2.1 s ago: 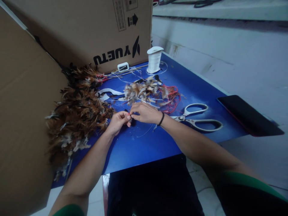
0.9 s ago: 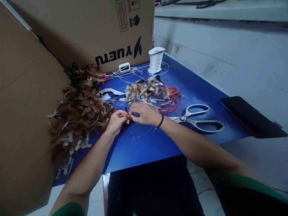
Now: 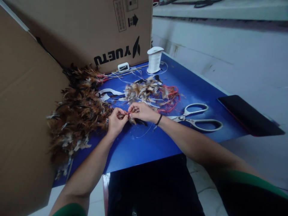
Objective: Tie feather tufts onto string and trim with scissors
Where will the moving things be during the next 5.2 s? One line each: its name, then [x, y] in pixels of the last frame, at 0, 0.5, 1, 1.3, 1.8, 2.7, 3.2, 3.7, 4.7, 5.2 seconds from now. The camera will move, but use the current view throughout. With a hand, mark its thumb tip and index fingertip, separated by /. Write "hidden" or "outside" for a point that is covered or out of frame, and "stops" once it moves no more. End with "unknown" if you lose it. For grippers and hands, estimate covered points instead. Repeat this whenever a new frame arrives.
large white-handled scissors: [191, 119] [191, 119] [191, 119] [191, 119] [191, 119] [191, 119] [191, 121] [186, 142] [159, 133] [159, 134]
feather tuft tied with red string: [132, 119] [132, 119] [132, 120] [133, 122] [131, 122] [127, 118] [125, 118] [126, 119] [128, 120] [128, 121]
left hand: [129, 116]/[123, 114] [129, 115]/[123, 114] [128, 114]/[121, 113] [128, 114]/[121, 113] [128, 113]/[122, 110] [128, 113]/[129, 113] [126, 114]/[127, 114] [127, 114]/[128, 115] [130, 122]/[133, 119] [131, 122]/[134, 120]
right hand: [131, 115]/[130, 113] [131, 116]/[131, 117] [131, 117]/[133, 118] [132, 120]/[134, 121] [132, 120]/[134, 121] [182, 105]/[176, 104] [204, 125]/[190, 115] [184, 149]/[172, 136] [150, 130]/[148, 135] [151, 132]/[150, 136]

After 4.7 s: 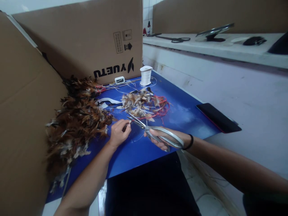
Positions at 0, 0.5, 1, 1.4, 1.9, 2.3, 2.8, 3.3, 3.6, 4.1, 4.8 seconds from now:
large white-handled scissors: [155, 133] [156, 133] [174, 125] [191, 121] [185, 124] [183, 122] [182, 120] [185, 121] stops
feather tuft tied with red string: [127, 125] [128, 126] [122, 120] [119, 111] [112, 106] [92, 115] hidden hidden hidden hidden hidden
left hand: [129, 126]/[132, 123] [131, 127]/[133, 125] [121, 116]/[121, 116] [114, 114]/[114, 113] [109, 113]/[106, 112] [88, 124]/[88, 122] [103, 127]/[104, 126] [145, 129]/[144, 119] [147, 128]/[147, 120] [142, 125]/[141, 127] [140, 123]/[140, 126]
right hand: [148, 130]/[146, 136] [149, 132]/[148, 137] [167, 129]/[168, 122] [186, 124]/[195, 117] [182, 124]/[189, 121] unknown

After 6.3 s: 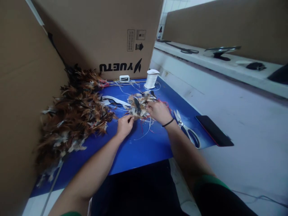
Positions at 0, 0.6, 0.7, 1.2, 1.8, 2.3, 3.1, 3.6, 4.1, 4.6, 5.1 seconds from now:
black feather: [138, 106] [131, 102] [127, 106] [110, 103] [120, 105] [96, 79] [119, 94] stops
white ribbon strip: [115, 100] [115, 100] [115, 100] [115, 100] [115, 100] [115, 100] [115, 100] [120, 101] [116, 97] [112, 93] [112, 93]
small bunch of tan feathers: hidden hidden hidden hidden hidden hidden hidden hidden hidden [126, 102] [131, 118]
left hand: [133, 118]/[136, 119] [133, 114]/[132, 111] [133, 113]/[132, 112] [119, 107]/[117, 112] [129, 112]/[128, 116] [111, 84]/[109, 88] [122, 105]/[122, 107] [121, 102]/[121, 103] unknown
right hand: [148, 107]/[147, 108] [138, 111]/[137, 112] [136, 114]/[135, 115] [143, 111]/[140, 108] [132, 118]/[132, 122] [130, 124]/[129, 124] [129, 129]/[128, 130] [131, 123]/[131, 120] [137, 116]/[138, 113] [137, 111]/[134, 111] [132, 116]/[135, 120]

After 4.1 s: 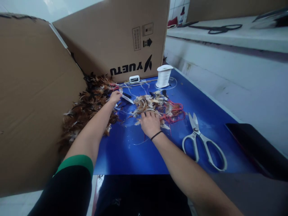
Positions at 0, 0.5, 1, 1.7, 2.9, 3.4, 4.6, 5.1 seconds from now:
small bunch of tan feathers: hidden [125, 105] [131, 122] [118, 113] [121, 113] [127, 116] [131, 121] [130, 120]
right hand: [140, 119]/[143, 116] [136, 115]/[134, 115] [131, 120]/[134, 124] [138, 112]/[136, 112] [137, 116]/[136, 116] [135, 120]/[134, 122] [132, 121]/[135, 125] [130, 120]/[133, 123]

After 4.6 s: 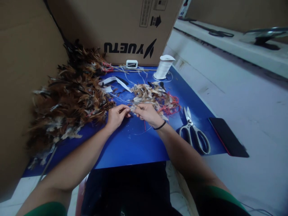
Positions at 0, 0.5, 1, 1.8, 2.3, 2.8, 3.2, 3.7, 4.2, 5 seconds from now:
small bunch of tan feathers: [132, 109] [132, 109] [124, 98] [120, 95] [122, 96] [122, 97] [131, 106] [130, 103] [121, 94] [131, 103]
left hand: [130, 109]/[130, 110] [130, 110]/[130, 113] [124, 103]/[123, 108] [122, 101]/[120, 105] [123, 101]/[122, 105] [123, 101]/[123, 105] [130, 107]/[128, 109] [130, 106]/[127, 109] [124, 103]/[123, 104] [130, 107]/[127, 109]
right hand: [134, 110]/[138, 114] [133, 108]/[136, 111] [154, 90]/[156, 88] [143, 104]/[140, 105] [137, 100]/[138, 100] [138, 102]/[139, 103] [136, 108]/[134, 110] [139, 104]/[138, 105] [132, 109]/[128, 102] [136, 107]/[137, 109]

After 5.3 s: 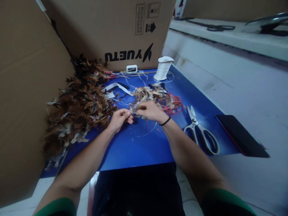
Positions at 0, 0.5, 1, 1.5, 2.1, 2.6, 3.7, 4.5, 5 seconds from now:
small bunch of tan feathers: [135, 109] [137, 111] [130, 105] [122, 98] [123, 99] [124, 99] [132, 104] [136, 109] [134, 107]
left hand: [133, 112]/[131, 115] [135, 115]/[133, 118] [130, 111]/[128, 113] [124, 106]/[122, 110] [125, 107]/[123, 110] [126, 108]/[124, 110] [130, 111]/[128, 113] [132, 113]/[131, 117] [132, 113]/[131, 116]
right hand: [138, 111]/[138, 114] [138, 111]/[136, 112] [141, 103]/[139, 102] [138, 114]/[138, 115] [143, 99]/[143, 101] [148, 93]/[149, 91] [136, 111]/[135, 112] [134, 114]/[137, 115] [136, 108]/[137, 105]

